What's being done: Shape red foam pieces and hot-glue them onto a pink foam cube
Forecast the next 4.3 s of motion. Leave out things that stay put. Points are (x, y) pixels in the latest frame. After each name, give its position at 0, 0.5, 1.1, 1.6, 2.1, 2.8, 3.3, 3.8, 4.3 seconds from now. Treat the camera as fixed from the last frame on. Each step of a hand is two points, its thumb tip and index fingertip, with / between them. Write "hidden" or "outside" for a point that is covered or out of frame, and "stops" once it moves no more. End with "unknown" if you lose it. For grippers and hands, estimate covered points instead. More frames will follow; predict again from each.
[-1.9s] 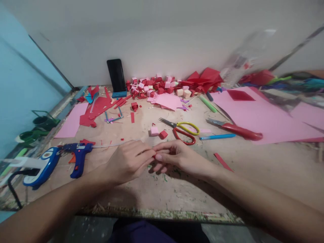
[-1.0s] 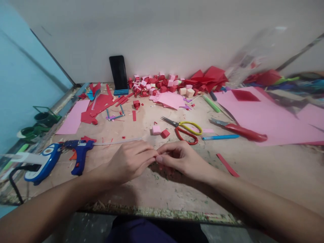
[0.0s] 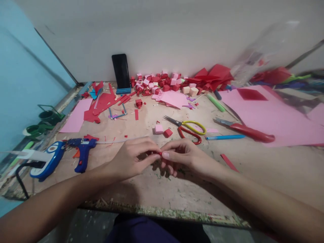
blue hot glue gun: (84, 146) (84, 146) (84, 146) (79, 147) (71, 146) (111, 173) (114, 175) stops
small folded red foam piece: (160, 155) (159, 154) (160, 147) (155, 153) (155, 154) (154, 155) (153, 157) stops
right hand: (159, 154)/(159, 161) (157, 154)/(161, 153) (160, 147)/(160, 144) (156, 152)/(157, 150) (156, 152)/(157, 150) (156, 154)/(155, 152) (155, 155)/(151, 154) stops

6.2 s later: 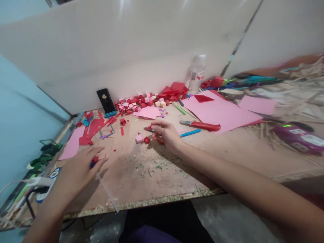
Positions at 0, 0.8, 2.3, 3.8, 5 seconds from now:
blue hot glue gun: (94, 161) (85, 165) stops
small folded red foam piece: (149, 128) (145, 129) (135, 158) stops
pink foam cube: (139, 138) (137, 151) (137, 160) stops
left hand: (111, 155)/(111, 147) (138, 153)/(138, 149) (139, 163)/(140, 142) stops
right hand: (150, 127)/(151, 124) (145, 130)/(146, 127) (139, 155)/(133, 157) (139, 159)/(134, 160) (139, 159)/(140, 164)

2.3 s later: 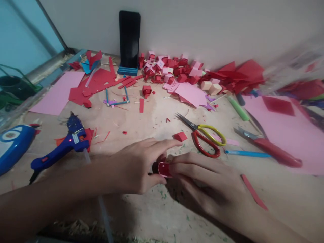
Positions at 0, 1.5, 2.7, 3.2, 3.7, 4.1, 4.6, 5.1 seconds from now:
right hand: (177, 170)/(168, 174) (173, 176)/(166, 178) (175, 178)/(169, 181) (173, 177)/(167, 178) (178, 178)/(169, 180) (178, 177)/(170, 182) (177, 178)/(169, 182) (182, 178)/(169, 180)

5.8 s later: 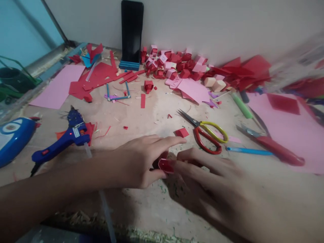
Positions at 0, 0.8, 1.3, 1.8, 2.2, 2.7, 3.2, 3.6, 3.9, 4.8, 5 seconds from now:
small folded red foam piece: (166, 166) (169, 167) (171, 168) (171, 175) (169, 176) (164, 174) stops
pink foam cube: (163, 164) (167, 166) (169, 177) (171, 170) (169, 172) (163, 171) (164, 169) (163, 168) (163, 171) stops
left hand: (167, 172)/(185, 141) (168, 172)/(164, 174) (168, 176)/(163, 172) (167, 177)/(157, 183) (162, 176)/(159, 172) (164, 179)/(161, 172) (161, 179)/(160, 170) (163, 178)/(158, 168) (164, 181)/(159, 169) (164, 184)/(158, 168) (163, 185)/(158, 168)
right hand: (184, 172)/(173, 176) (186, 171)/(181, 185) (182, 178)/(178, 187) (186, 187)/(188, 199) (184, 184)/(187, 199) (181, 186)/(180, 199) (173, 189)/(169, 193) (170, 179)/(172, 188) (174, 181)/(171, 184) (178, 172)/(169, 185) (176, 181)/(167, 185)

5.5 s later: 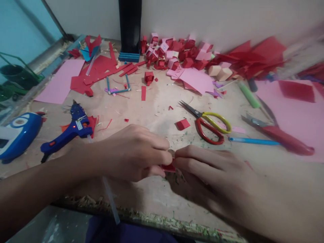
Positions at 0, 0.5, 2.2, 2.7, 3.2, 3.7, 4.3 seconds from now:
small folded red foam piece: (169, 167) (169, 164) (173, 155) (172, 152) (172, 152) (175, 151) (189, 151)
pink foam cube: (169, 169) (168, 164) (172, 157) (172, 155) (174, 157) (179, 155) (185, 154)
left hand: (164, 169)/(160, 165) (158, 167)/(153, 172) (163, 162)/(160, 162) (170, 147)/(172, 150) (179, 156)/(177, 154) (178, 153)/(175, 152) (179, 134)/(172, 133)
right hand: (179, 171)/(176, 175) (181, 173)/(175, 178) (179, 163)/(170, 152) (173, 157)/(168, 154) (175, 157)/(166, 152) (174, 152)/(171, 153) (186, 146)/(184, 152)

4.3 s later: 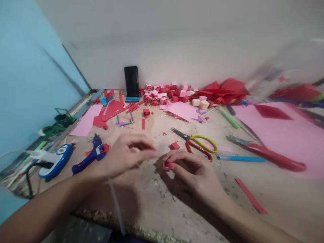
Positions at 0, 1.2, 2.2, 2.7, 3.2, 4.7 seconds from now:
blue hot glue gun: (96, 153) (111, 129) (136, 151) (138, 152) (138, 152) hidden
small folded red foam piece: (169, 165) (172, 157) (173, 154) (173, 154) (173, 155) hidden
pink foam cube: (167, 167) hidden (176, 162) (177, 163) (176, 162) (203, 146)
left hand: (157, 153)/(154, 152) (125, 142)/(126, 140) (143, 162)/(137, 169) (143, 160)/(137, 168) (144, 161)/(136, 169) (149, 160)/(148, 154)
right hand: (166, 161)/(166, 166) (173, 157)/(175, 160) (172, 153)/(173, 155) (172, 154)/(173, 155) (171, 152)/(171, 156) (198, 134)/(197, 137)

